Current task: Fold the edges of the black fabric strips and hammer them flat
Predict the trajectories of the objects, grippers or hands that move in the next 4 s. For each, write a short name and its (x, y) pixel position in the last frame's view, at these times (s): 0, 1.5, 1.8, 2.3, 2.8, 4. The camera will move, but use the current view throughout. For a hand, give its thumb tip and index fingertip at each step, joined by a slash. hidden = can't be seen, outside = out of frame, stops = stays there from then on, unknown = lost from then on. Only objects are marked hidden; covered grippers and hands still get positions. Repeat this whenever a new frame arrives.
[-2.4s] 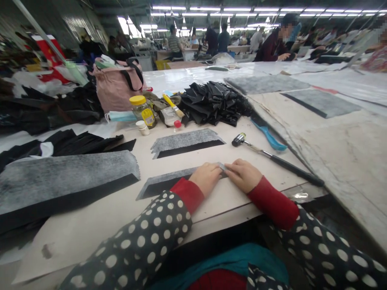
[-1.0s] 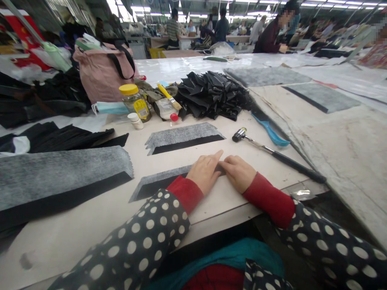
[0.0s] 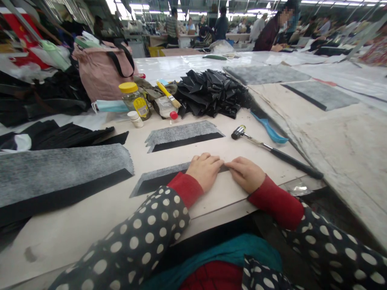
black fabric strip with grey edge: (178, 172) (180, 171) (182, 170) (183, 169) (183, 170) (211, 167)
left hand: (219, 168)/(224, 163) (218, 168)/(213, 154) (212, 160)/(214, 156) (211, 159)/(216, 157) stops
right hand: (232, 169)/(224, 166) (215, 154)/(218, 159) (223, 155)/(220, 156) (224, 159)/(218, 157) (225, 159)/(219, 159) (230, 160)/(217, 156)

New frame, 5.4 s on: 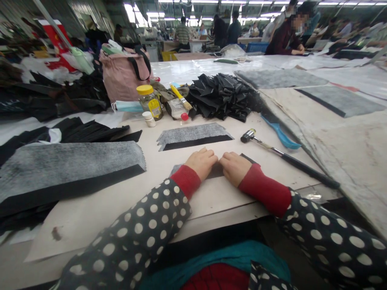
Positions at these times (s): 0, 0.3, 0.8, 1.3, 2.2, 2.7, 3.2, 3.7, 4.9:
black fabric strip with grey edge: (216, 170) (210, 171) (208, 173) (204, 173) (195, 175) (224, 168) (216, 181) (228, 208) (227, 208)
left hand: (211, 163)/(214, 164) (199, 164)/(204, 161) (197, 166)/(204, 166) (185, 167)/(193, 164) (180, 170)/(188, 168) (185, 176)/(187, 172) (181, 174)/(183, 156) (193, 169)/(196, 156) (182, 168)/(189, 168)
right hand: (224, 167)/(221, 167) (216, 167)/(220, 166) (215, 168)/(208, 166) (206, 169)/(207, 167) (198, 171)/(191, 169) (196, 174)/(195, 171) (230, 190)/(224, 182) (199, 166)/(193, 160) (199, 167)/(194, 168)

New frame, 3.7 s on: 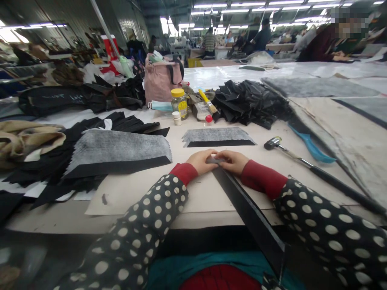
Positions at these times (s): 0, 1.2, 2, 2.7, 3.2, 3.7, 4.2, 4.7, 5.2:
black fabric strip with grey edge: (247, 208) (246, 208) (248, 208) (247, 207) (249, 207) (254, 211) (239, 178) (227, 175) (224, 173)
left hand: (215, 166)/(218, 155) (205, 164)/(210, 165) (214, 166)/(218, 158) (215, 165)/(219, 164) (217, 167)/(218, 167) (219, 166)/(216, 167) (210, 161)/(214, 160) (209, 161)/(213, 161) (208, 161)/(212, 165)
right hand: (221, 165)/(215, 159) (221, 165)/(215, 166) (228, 156)/(222, 155) (229, 162)/(222, 163) (227, 164)/(223, 165) (230, 179)/(228, 170) (229, 166)/(220, 164) (226, 167)/(215, 163) (225, 169)/(213, 165)

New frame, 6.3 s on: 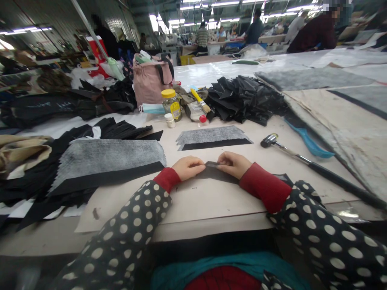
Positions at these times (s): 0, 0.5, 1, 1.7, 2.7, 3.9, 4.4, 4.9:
black fabric strip with grey edge: (232, 176) (242, 172) (240, 172) (237, 171) (241, 173) (239, 173) (229, 170) (232, 169)
mallet with black handle: (310, 164) (309, 161) (294, 168) (270, 179) (305, 195) (322, 182) (348, 224) (341, 225)
left hand: (205, 166)/(203, 171) (198, 164)/(198, 163) (198, 164)/(198, 162) (198, 165)/(198, 163) (199, 165)/(199, 161) (198, 160)/(198, 158) (267, 174)/(269, 169) (268, 173)/(277, 174)
right hand: (218, 168)/(219, 164) (296, 162)/(293, 153) unknown

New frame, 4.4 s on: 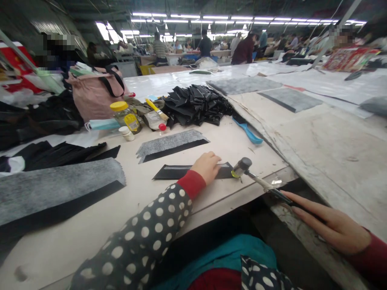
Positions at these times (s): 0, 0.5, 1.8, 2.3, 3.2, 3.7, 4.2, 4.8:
black fabric strip with grey edge: (189, 172) (192, 170) (194, 170) (193, 171) (193, 178) (183, 140) (190, 85) hidden
mallet with black handle: (272, 190) (270, 193) (266, 174) (267, 159) (246, 153) (233, 144) stops
left hand: (219, 167)/(221, 163) (221, 166)/(228, 165) (224, 168)/(227, 169) (222, 167)/(224, 169) (224, 171)/(214, 167) (222, 159)/(229, 152) (210, 162)/(215, 156) (196, 152)/(195, 149)
right hand: (297, 212)/(282, 193) (291, 213)/(277, 197) (284, 188)/(270, 175) (289, 179)/(274, 164) (239, 162)/(232, 154) (212, 127)/(210, 132) (203, 79)/(203, 79) (231, 140)/(227, 139)

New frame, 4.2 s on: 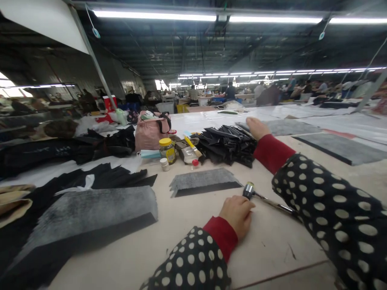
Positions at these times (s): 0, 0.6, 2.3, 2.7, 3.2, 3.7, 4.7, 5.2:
black fabric strip with grey edge: (207, 186) (207, 186) (85, 133) (197, 200) (220, 227) stops
left hand: (250, 215)/(256, 208) (232, 197)/(229, 192) (58, 135)/(75, 132) (216, 208)/(218, 207) (183, 197)/(189, 192) (164, 193)/(169, 191) (169, 198)/(174, 194) (170, 198)/(174, 194)
right hand: (242, 128)/(241, 127) (272, 190)/(266, 187) (231, 196)/(231, 191) (242, 187)/(238, 182) (248, 169)/(245, 166) (169, 140)/(178, 137) (157, 145)/(157, 141) unknown

